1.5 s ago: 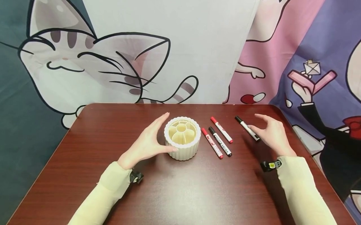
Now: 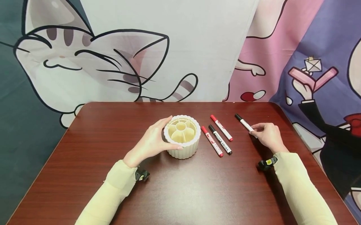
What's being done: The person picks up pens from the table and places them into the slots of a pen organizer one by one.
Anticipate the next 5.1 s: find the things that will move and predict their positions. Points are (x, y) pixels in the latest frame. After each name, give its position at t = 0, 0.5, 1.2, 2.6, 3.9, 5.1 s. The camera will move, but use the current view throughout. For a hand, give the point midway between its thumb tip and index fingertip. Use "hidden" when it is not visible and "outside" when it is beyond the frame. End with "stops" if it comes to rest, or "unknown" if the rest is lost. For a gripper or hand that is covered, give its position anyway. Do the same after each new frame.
black-capped marker: (246, 126) (247, 115) (234, 111) (202, 117) (187, 119) (187, 119)
right hand: (252, 131) (253, 119) (243, 108) (203, 111) (204, 115) (228, 131)

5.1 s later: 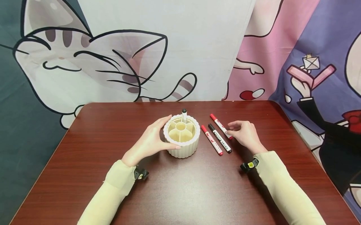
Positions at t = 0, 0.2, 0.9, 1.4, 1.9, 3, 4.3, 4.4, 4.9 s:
red-capped marker: (221, 126) (221, 126) (220, 126) (221, 120) (222, 117) (210, 115) (194, 129) (195, 129) (189, 119)
right hand: (228, 129) (227, 130) (226, 133) (227, 127) (231, 116) (217, 108) (195, 125) (196, 124) (215, 127)

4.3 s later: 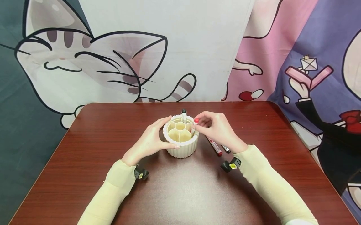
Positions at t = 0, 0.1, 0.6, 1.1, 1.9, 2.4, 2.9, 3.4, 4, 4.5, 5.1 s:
red-capped marker: (193, 128) (194, 128) (188, 118) stops
black-capped marker: (226, 149) (226, 149) (226, 149) (226, 149) (218, 137) (218, 137) (218, 137) (220, 134) (221, 126) (222, 124) (223, 118)
left hand: (174, 131) (175, 131) (174, 133) (169, 138) (175, 130) stops
right hand: (194, 125) (195, 124) (214, 127) (221, 135) (223, 140) (222, 144) (221, 144) (223, 140) (227, 132) (227, 129) (231, 115)

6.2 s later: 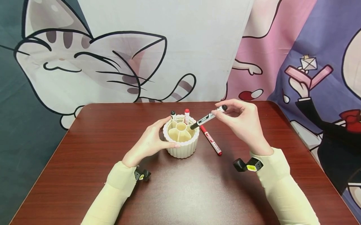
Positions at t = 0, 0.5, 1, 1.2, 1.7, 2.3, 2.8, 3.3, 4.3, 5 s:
black-capped marker: (208, 117) (201, 122) (196, 126) (195, 128) (190, 119) stops
red-capped marker: (211, 140) (211, 140) (211, 140) (211, 140) (211, 140) (211, 140) (211, 140) (211, 139) (215, 137) (219, 126)
left hand: (175, 130) (174, 131) (175, 131) (174, 131) (174, 131) (169, 138) (172, 131) stops
right hand: (216, 109) (202, 114) (194, 122) (193, 125) (199, 125) (214, 134) (214, 142) (213, 146) (219, 143) (225, 131)

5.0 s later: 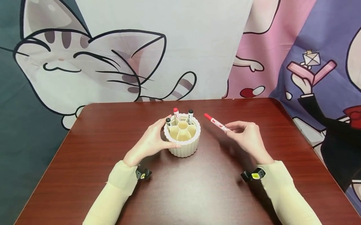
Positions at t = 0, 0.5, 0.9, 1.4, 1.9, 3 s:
red-capped marker: (219, 125) (226, 114) (228, 113) (224, 112) (218, 113) (201, 123)
right hand: (226, 130) (234, 115) (238, 111) (234, 109) (227, 108) (202, 121)

